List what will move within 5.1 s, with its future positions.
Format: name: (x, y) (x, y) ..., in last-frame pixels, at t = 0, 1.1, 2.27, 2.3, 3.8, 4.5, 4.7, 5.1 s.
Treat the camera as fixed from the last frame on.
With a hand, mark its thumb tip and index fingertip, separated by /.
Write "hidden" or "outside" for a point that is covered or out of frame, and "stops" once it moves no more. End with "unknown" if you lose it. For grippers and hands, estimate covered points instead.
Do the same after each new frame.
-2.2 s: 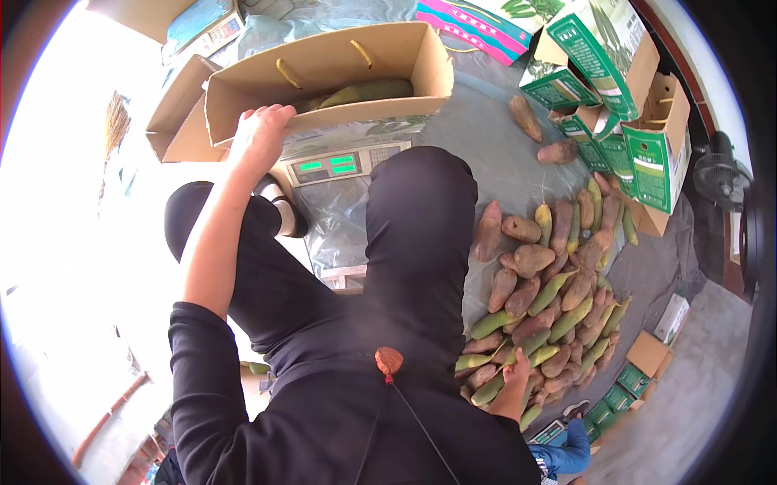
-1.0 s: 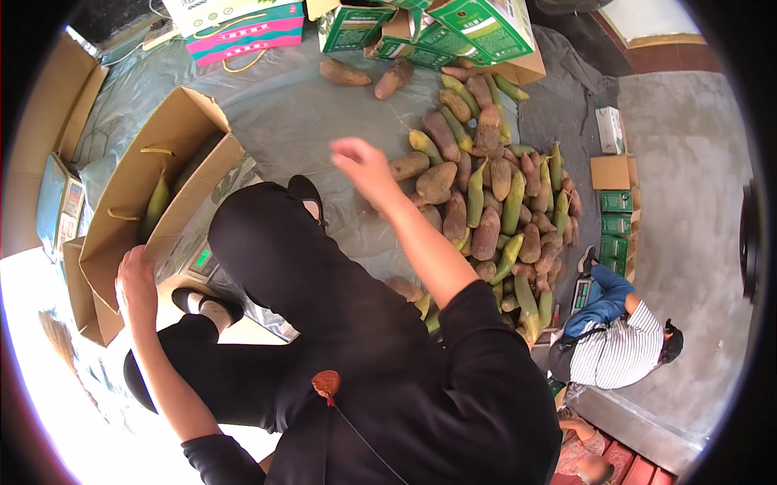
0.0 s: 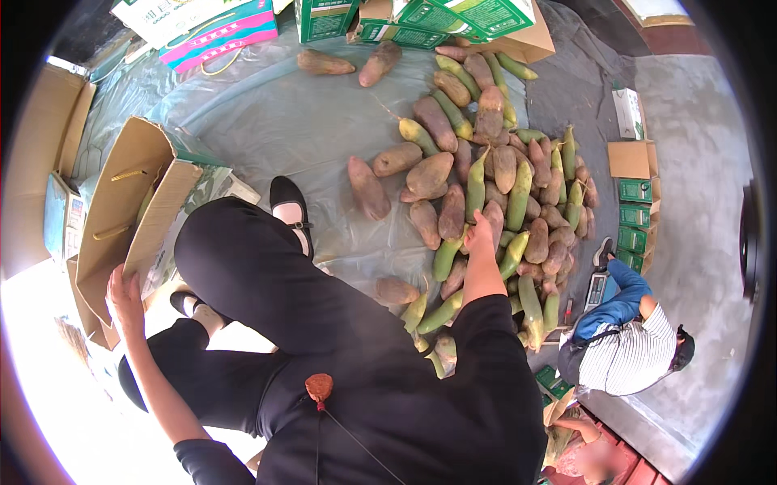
green and white cardboard gift box with yellow handles: (143, 218) (142, 218) (133, 224) (134, 223) (133, 224) (128, 228) (127, 227) (137, 224)
green radish: (476, 189) (472, 182) (117, 146) (110, 162) (160, 193) (153, 215) (136, 221) (153, 198)
right hand: (473, 207)/(472, 213) (454, 183)/(466, 189) (159, 151)/(141, 111) (146, 162)/(125, 128) (167, 170)/(156, 159) (172, 186)/(162, 176) (156, 187)/(149, 174) (208, 93)/(209, 70)

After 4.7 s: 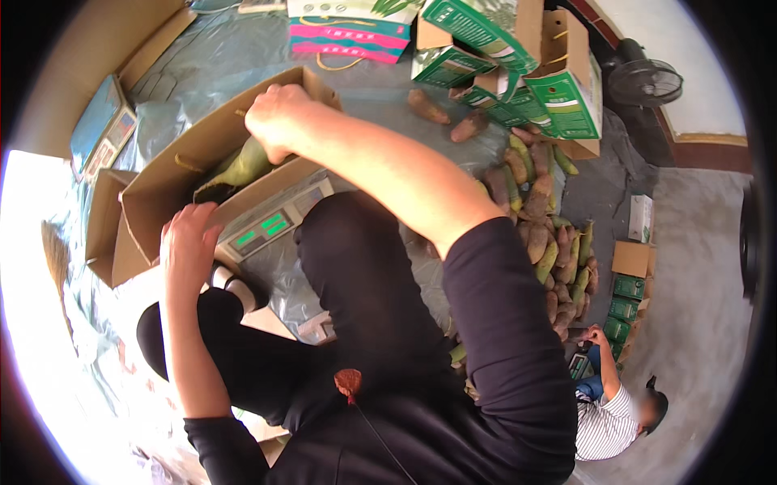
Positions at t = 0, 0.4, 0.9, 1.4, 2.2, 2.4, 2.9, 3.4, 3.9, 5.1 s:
green and white cardboard gift box with yellow handles: (225, 167) (237, 169) (234, 170) (234, 170) (234, 170) (234, 170) (234, 170) (228, 170) (213, 182) (231, 169)
green radish: (245, 166) (278, 154) hidden hidden hidden hidden hidden hidden hidden hidden
green radish: (468, 347) (468, 347) (468, 347) (468, 347) (458, 346) (465, 345) (465, 349) (472, 165) (229, 171) hidden
left hand: (216, 230)/(212, 206) (207, 226)/(204, 204) (202, 224)/(199, 201) (195, 219)/(191, 198) (194, 220)/(185, 204) (198, 218)/(190, 201) (193, 227)/(187, 214) (194, 240)/(191, 230) (186, 231)/(186, 223) (167, 186)/(164, 175)
right hand: (283, 145)/(278, 129) (419, 101)/(419, 82) (489, 269)/(491, 264) (481, 334)/(482, 330) (470, 323)/(468, 327) (480, 323)/(477, 327) (492, 311)/(492, 319) (586, 150)/(575, 184) (280, 45)/(269, 58) (529, 376)/(523, 376)

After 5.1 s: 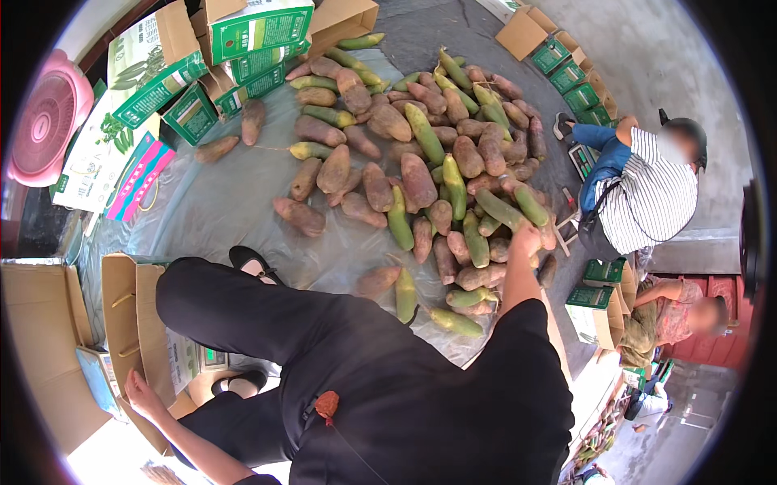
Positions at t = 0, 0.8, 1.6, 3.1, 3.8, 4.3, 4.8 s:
green radish: (500, 211) (505, 215) (375, 135) (158, 283) stops
right hand: (524, 223)/(522, 228) (544, 234)/(538, 238) (425, 104)/(425, 104) (112, 263)/(111, 256) (301, 175)/(299, 176) (350, 187)/(348, 186) (381, 230)/(381, 230)

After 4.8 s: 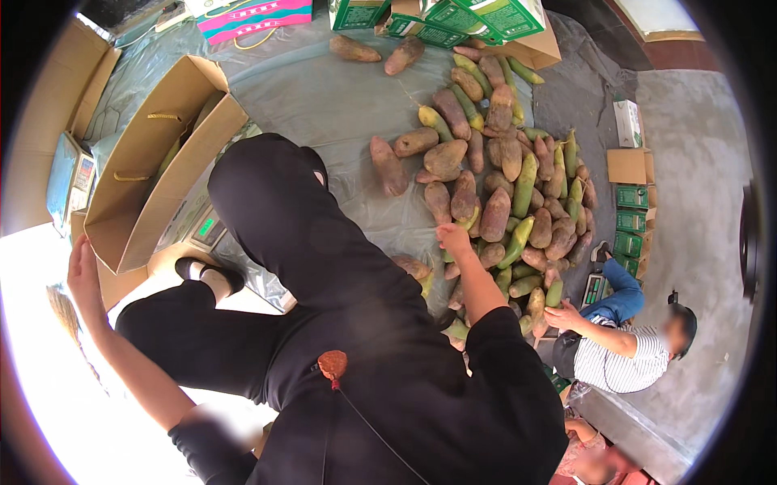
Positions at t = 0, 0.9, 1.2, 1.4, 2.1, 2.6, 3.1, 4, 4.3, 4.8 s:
green and white cardboard gift box with yellow handles: (168, 167) (159, 166) (177, 162) (160, 174) (185, 394) (229, 414) (239, 369) hidden hidden hidden
green and white cardboard gift box with yellow handles: (504, 17) (504, 17) (504, 17) (504, 17) (504, 17) (504, 17) (504, 17) (504, 17) (504, 17) outside
left hand: (83, 247)/(83, 237) (116, 248)/(120, 263) (119, 241)/(122, 252) (113, 264)/(117, 272) (205, 430)/(210, 435) (209, 428)/(206, 429) (235, 353)/(230, 345) (228, 354)/(232, 353) (218, 339)/(220, 340) (82, 239)/(82, 229)
right hand: (438, 229)/(436, 228) (238, 71)/(262, 69) (233, 71)/(253, 57) (195, 75)/(215, 57) (173, 327)/(175, 324) (209, 380)/(209, 368) (168, 177)/(168, 175) (350, 88)/(347, 84) (409, 43)/(409, 39) outside

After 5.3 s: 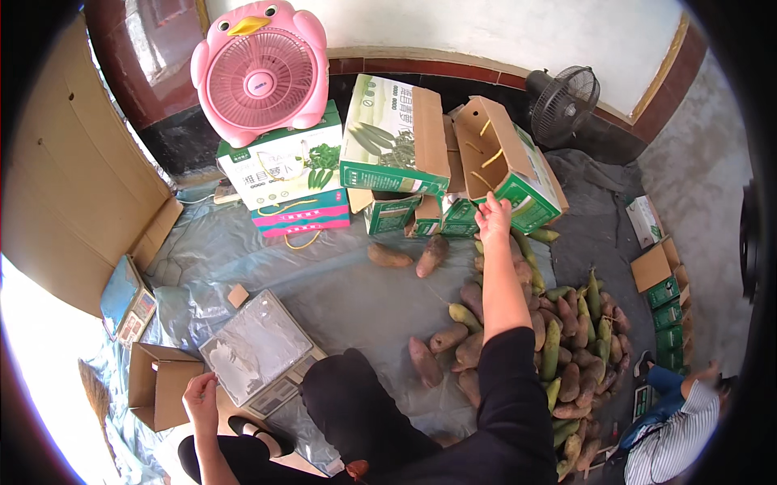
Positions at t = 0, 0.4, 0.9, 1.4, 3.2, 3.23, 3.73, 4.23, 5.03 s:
green and white cardboard gift box with yellow handles: (504, 164) (544, 250) (442, 297) (219, 340) (253, 356) stops
left hand: (213, 382)/(214, 377) (220, 386)/(221, 380) (234, 393)/(227, 378) (222, 394)/(217, 376) (229, 398)/(224, 394) stops
right hand: (490, 193)/(498, 198) (551, 308)/(561, 312) (559, 367)/(563, 349) (267, 307)/(283, 306) (408, 386)/(415, 359) (408, 385)/(415, 358) (411, 384)/(418, 357) (414, 379)/(417, 371) (482, 411)/(482, 416)

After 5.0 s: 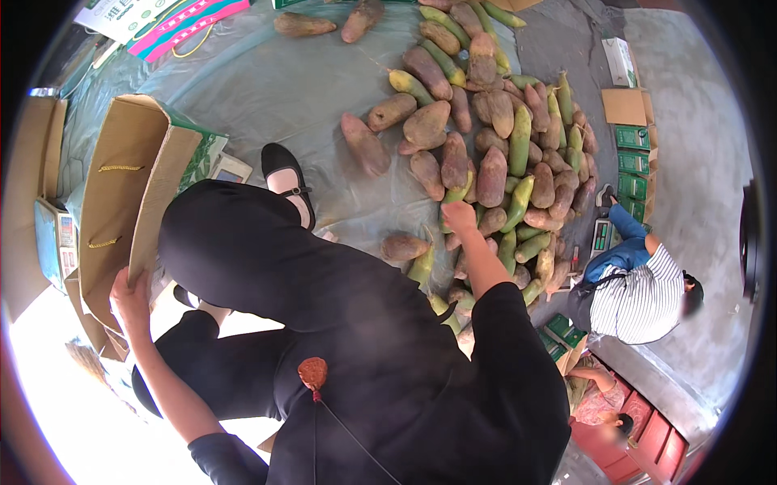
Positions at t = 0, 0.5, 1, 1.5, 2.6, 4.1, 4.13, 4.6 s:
green radish: (456, 194) (457, 207) (456, 211) (452, 215) (93, 180) hidden hidden hidden
right hand: (446, 206)/(446, 212) (476, 189)/(478, 176) (477, 189)/(473, 171) (465, 207)/(478, 195) (89, 150)/(101, 109) (433, 241)/(434, 240) stops

